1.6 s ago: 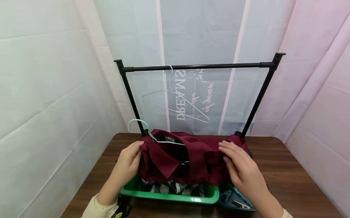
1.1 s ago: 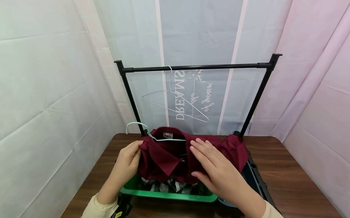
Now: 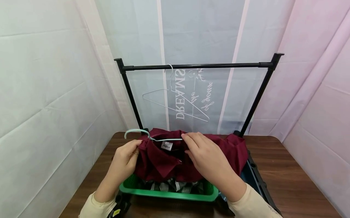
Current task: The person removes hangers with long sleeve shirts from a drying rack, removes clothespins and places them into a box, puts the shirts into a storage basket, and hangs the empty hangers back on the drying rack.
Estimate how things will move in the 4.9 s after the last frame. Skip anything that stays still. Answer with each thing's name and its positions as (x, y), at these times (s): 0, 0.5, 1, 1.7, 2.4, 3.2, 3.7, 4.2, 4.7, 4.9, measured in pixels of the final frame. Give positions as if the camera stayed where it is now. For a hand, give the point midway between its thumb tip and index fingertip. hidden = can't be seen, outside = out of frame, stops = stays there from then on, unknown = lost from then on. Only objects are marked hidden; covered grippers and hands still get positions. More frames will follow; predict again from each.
maroon long sleeve shirt: (176, 162) (180, 164) (182, 163) (181, 164) (182, 162) stops
right hand: (185, 145) (188, 147) (194, 150) (203, 150) (212, 148) (216, 146) (217, 146) (217, 148) (216, 150) (214, 153)

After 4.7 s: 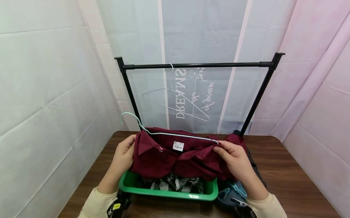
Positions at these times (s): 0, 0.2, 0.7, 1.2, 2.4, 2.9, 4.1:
mint green wire hanger: (167, 134) (167, 135) (170, 133) (170, 134) (176, 145) (177, 144) (181, 143)
left hand: (143, 141) (143, 142) (144, 143) (144, 144) (147, 147) (148, 149) (145, 149)
right hand: (216, 149) (214, 152) (201, 164) (209, 162) (209, 155) (211, 152) (229, 148)

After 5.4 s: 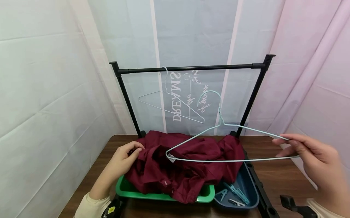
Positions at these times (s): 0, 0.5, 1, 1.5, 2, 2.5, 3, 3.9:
mint green wire hanger: (226, 138) (242, 134) (250, 129) (254, 121) (255, 118) (255, 114) (255, 111) (255, 110)
left hand: (144, 151) (149, 148) (153, 149) (149, 142) (138, 121) (127, 104) (122, 94) (128, 93)
right hand: (292, 141) (313, 140) (322, 139) (327, 136) (323, 133) (324, 132) (323, 130) (320, 130)

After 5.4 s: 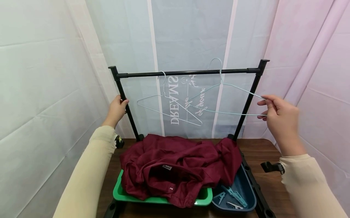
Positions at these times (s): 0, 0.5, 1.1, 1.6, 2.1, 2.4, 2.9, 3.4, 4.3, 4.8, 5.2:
mint green wire hanger: (223, 95) (220, 100) (217, 106) stops
left hand: (128, 99) (128, 100) (128, 100) (128, 102) (128, 103) (128, 103) (128, 103) (126, 105) (134, 128) (141, 160) (145, 165)
right hand: (269, 96) (262, 101) (256, 110) (254, 117) (254, 118) (255, 117) (255, 118) (252, 123) (238, 145) (228, 159) (220, 163)

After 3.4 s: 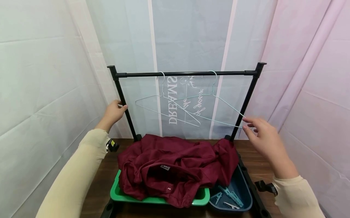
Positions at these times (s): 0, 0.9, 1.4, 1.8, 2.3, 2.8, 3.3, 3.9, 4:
maroon long sleeve shirt: (179, 168) (179, 168) (179, 168) (179, 168) (178, 167) (177, 167) (173, 160) (169, 139) (169, 139)
left hand: (124, 103) (132, 126) (138, 157) (141, 163) (143, 160) (141, 161) (137, 145) (133, 121) (135, 120)
right hand: (248, 124) (234, 145) (223, 158) (216, 163) (209, 168) (214, 163) (212, 149) (204, 130) (202, 128)

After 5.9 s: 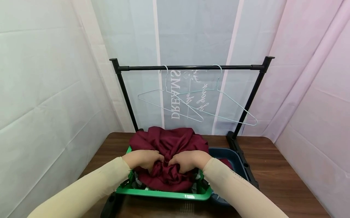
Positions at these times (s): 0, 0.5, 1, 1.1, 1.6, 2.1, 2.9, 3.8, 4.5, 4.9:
left hand: (159, 172) (161, 171) (157, 164) (156, 158) (148, 138) (151, 139) (144, 137) (139, 120) (138, 132) (148, 154)
right hand: (176, 173) (176, 173) (178, 163) (182, 158) (206, 140) (206, 144) (211, 139) (219, 122) (217, 140) (198, 158)

